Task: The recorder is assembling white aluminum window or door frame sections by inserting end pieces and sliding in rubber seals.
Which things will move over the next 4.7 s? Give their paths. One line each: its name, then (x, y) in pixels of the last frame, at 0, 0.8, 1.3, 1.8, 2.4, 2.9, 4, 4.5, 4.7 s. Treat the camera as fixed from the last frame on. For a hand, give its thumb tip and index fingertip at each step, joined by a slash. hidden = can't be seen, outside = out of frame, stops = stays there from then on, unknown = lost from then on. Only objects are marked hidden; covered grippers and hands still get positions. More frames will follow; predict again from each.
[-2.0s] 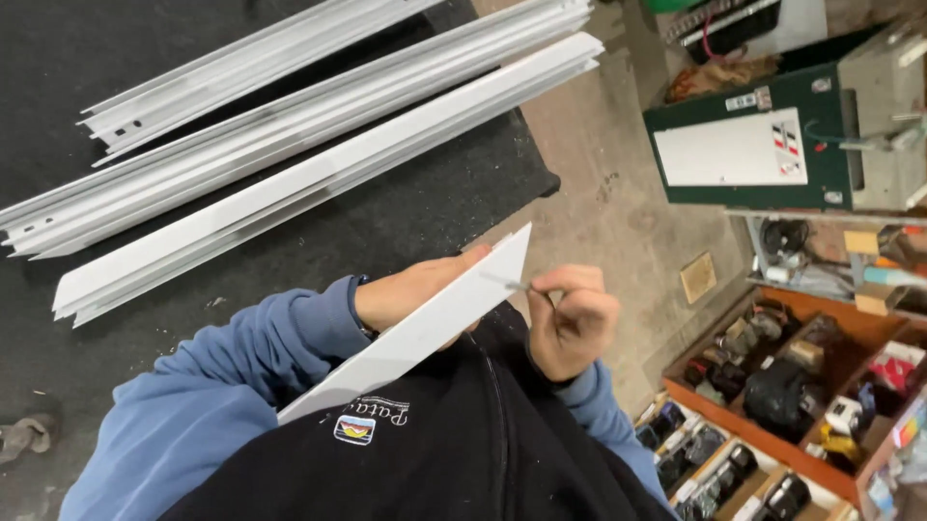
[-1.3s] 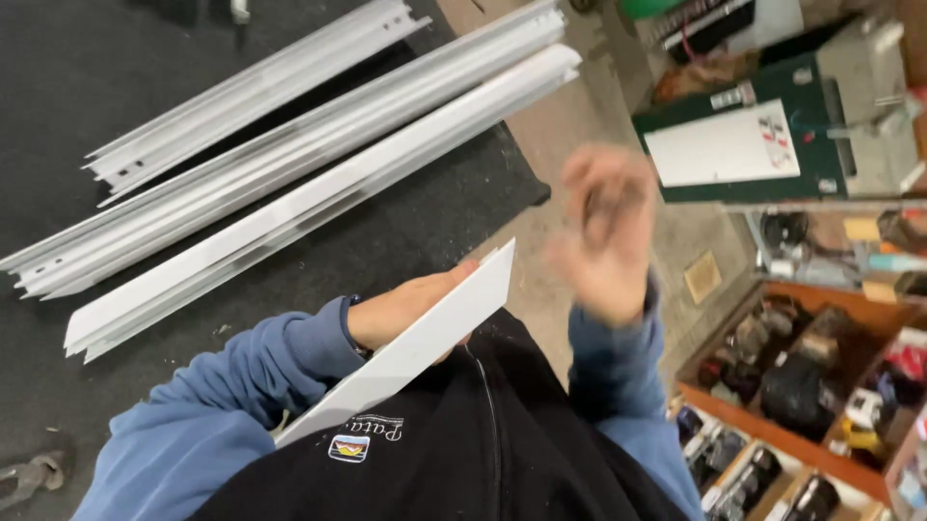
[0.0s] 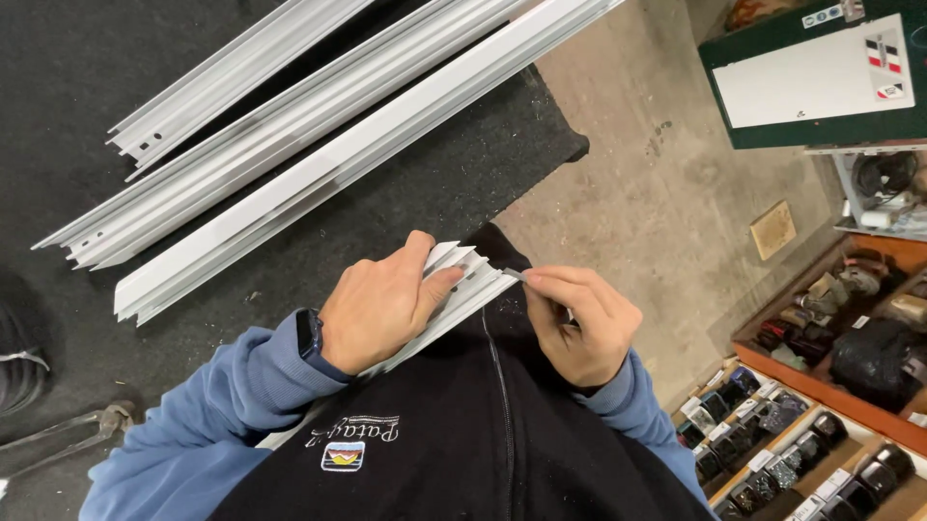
short white aluminum profile with slots: (388, 347) (393, 360) (396, 357) (395, 357) (395, 365) (378, 377) (318, 324) (328, 305) (328, 305)
small blue-handled file: (524, 278) (516, 292) (519, 291) (514, 291) (521, 303) hidden (361, 341) (44, 471) outside
left hand: (456, 274)/(424, 263) (456, 296)/(423, 286) (456, 297)/(426, 286) (454, 292)/(427, 287) (453, 298)/(423, 289) (436, 290)/(435, 306) (327, 369)/(258, 349) (157, 457)/(107, 467) (145, 455)/(108, 464)
right hand: (530, 278)/(539, 276) (513, 309)/(522, 295) (509, 310)/(530, 290) (507, 308)/(526, 291) (535, 290)/(520, 298) (475, 309)/(475, 265) (412, 240)/(390, 209) (166, 295)/(128, 295) (70, 217)/(54, 222)

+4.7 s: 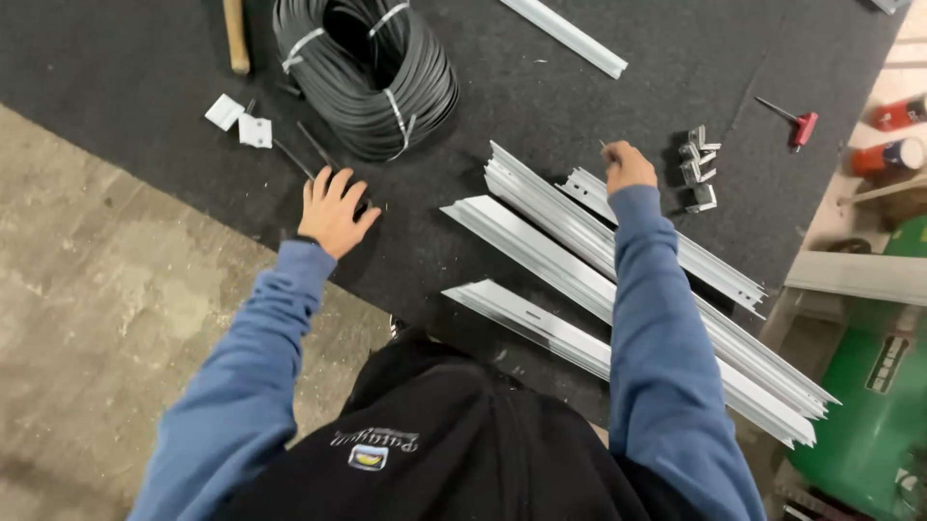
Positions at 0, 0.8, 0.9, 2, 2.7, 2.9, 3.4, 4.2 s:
small blue-handled file: (608, 152) (600, 80) stops
coil of black rubber seal: (365, 65) (346, 39) (356, 51) (412, 67) (426, 97) (426, 97) (421, 126) (393, 134)
metal pincers: (322, 162) (322, 162) (322, 162) (322, 162) (286, 110) (307, 89) stops
pair of white hinges: (240, 122) (240, 122) (240, 122) (285, 123) (282, 69) (281, 53) (278, 12) (278, 12)
wooden-handled mallet: (235, 29) (235, 29) (235, 29) (235, 29) outside outside outside outside
left hand: (377, 217)/(365, 187) (414, 113)/(372, 88) (421, 126)/(382, 99) (333, 160)/(328, 121) (274, 0)/outside (273, 6)/outside (406, 88)/(416, 88) (412, 142)/(419, 141)
right hand: (615, 162)/(608, 152) (534, 193)/(537, 177) (508, 191)/(512, 170) (434, 92)/(453, 64) (315, 166)/(317, 122) (463, 111)/(509, 70) (445, 196)/(470, 152) (454, 168)/(459, 151)

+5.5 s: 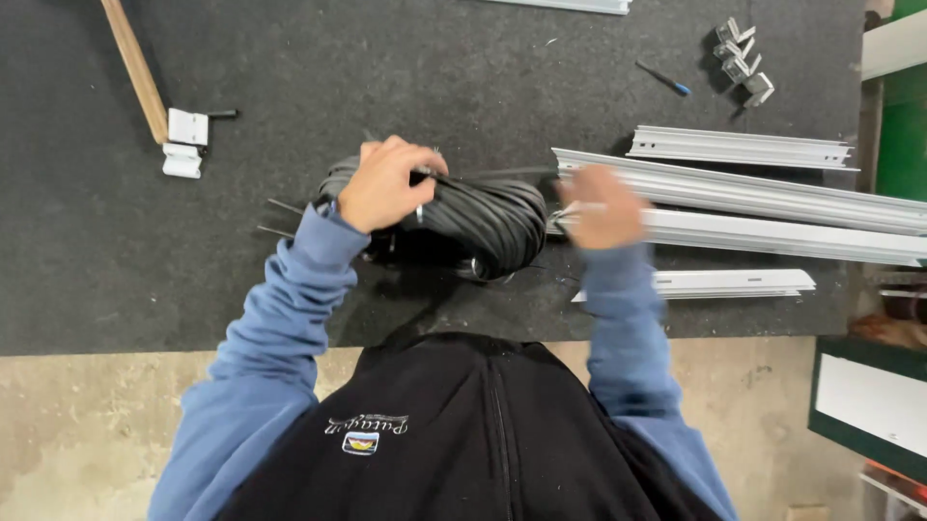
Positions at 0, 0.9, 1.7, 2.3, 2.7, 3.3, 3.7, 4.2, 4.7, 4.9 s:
coil of black rubber seal: (435, 220) (393, 153) (451, 168) (435, 167) (435, 167) (435, 167) (435, 167) (430, 180) (442, 181) (440, 186)
metal pincers: (282, 220) (282, 220) (282, 220) (282, 220) (282, 220) (307, 280) (129, 285) stops
left hand: (431, 187)/(440, 174) (493, 217)/(490, 206) (506, 247)/(515, 223) (462, 301)/(456, 295) (387, 344)/(418, 320) (338, 264)/(332, 225) (339, 272)/(329, 256) (396, 249)/(390, 245) (399, 261)/(394, 251) (386, 266)/(387, 254)
right hand: (564, 189)/(576, 181) (646, 91)/(648, 75) (536, 211)/(532, 205) (510, 254)/(499, 241) (439, 388)/(424, 391) outside (574, 319)/(567, 309) (426, 268)/(432, 254) (424, 243)/(422, 233) (425, 238)/(418, 237)

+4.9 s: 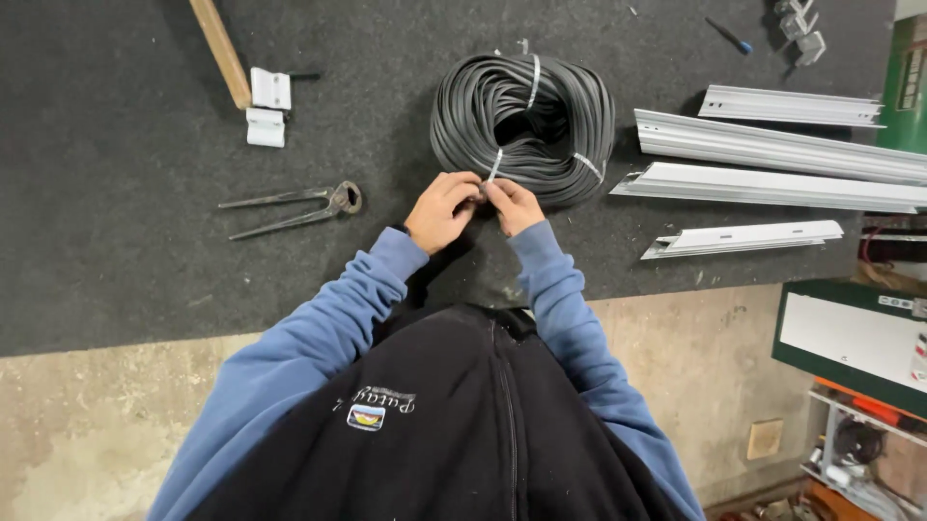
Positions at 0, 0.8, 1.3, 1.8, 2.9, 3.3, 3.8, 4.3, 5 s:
coil of black rubber seal: (523, 129) (519, 129) (500, 114) (516, 116) (526, 167) (535, 192) (559, 207) (579, 183) (599, 162)
left hand: (473, 205)/(478, 192) outside (499, 150)/(506, 151) (364, 6)/outside (502, 147)/(508, 143) (514, 160)/(502, 157) (543, 209)/(544, 179) (593, 196)/(596, 182) (736, 470)/(767, 484)
right hand: (494, 184)/(485, 183) (447, 154)/(458, 131) outside (476, 188)/(464, 187) (513, 201)/(544, 158) (546, 172)/(541, 159) (595, 177)/(593, 168) (617, 225)/(645, 176) (634, 285)/(638, 249)

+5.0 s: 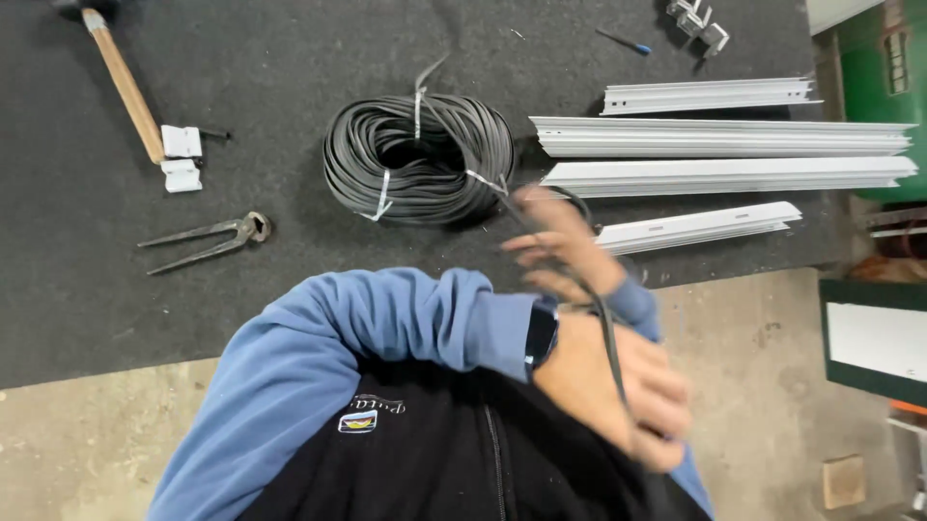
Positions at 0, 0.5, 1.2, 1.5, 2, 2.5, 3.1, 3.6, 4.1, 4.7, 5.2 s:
short white aluminum profile with slots: (695, 227) (695, 227) (695, 227) (695, 227) (695, 227) (695, 227) (695, 227) (695, 227) (695, 227) (695, 227) (687, 188)
coil of black rubber seal: (419, 158) (419, 158) (404, 147) (391, 145) (429, 133) stops
left hand: (634, 435)/(665, 445) (488, 223)/(521, 205) (489, 195)/(484, 179) (469, 194)/(471, 182) (443, 300)/(456, 292) (463, 296)/(461, 295) (396, 310)/(402, 290) (161, 371)/(166, 358) unknown
right hand: (536, 268)/(524, 230) outside/(918, 404) (598, 46)/(606, 30) (490, 194)/(485, 177) (479, 220)/(471, 217) (457, 319)/(442, 314) (377, 381)/(373, 380) (518, 232)/(509, 220) (606, 257)/(588, 256) (613, 233)/(611, 224) (668, 205)/(668, 176)

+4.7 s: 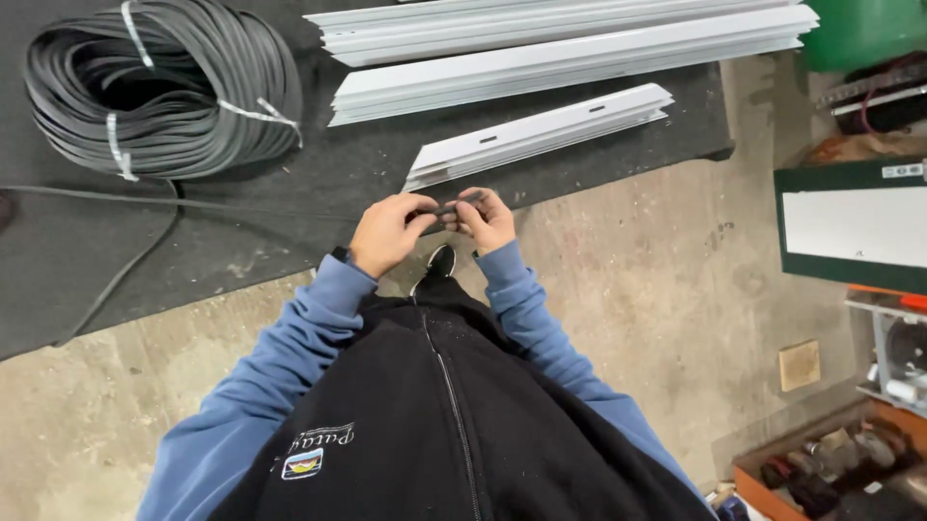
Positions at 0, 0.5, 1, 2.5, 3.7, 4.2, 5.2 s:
short white aluminum profile with slots: (539, 135) (515, 153) (658, 169) (491, 219) (448, 210) stops
left hand: (433, 221)/(435, 210) (383, 253)/(387, 236) (396, 234)/(397, 216) (321, 262)/(322, 251) (328, 237)/(324, 236) (323, 230)/(320, 228) (325, 224)/(322, 224)
right hand: (463, 205)/(461, 194) (517, 167)/(509, 134) (672, 161)/(703, 152) (416, 259)/(394, 224) (385, 254)/(364, 224) stops

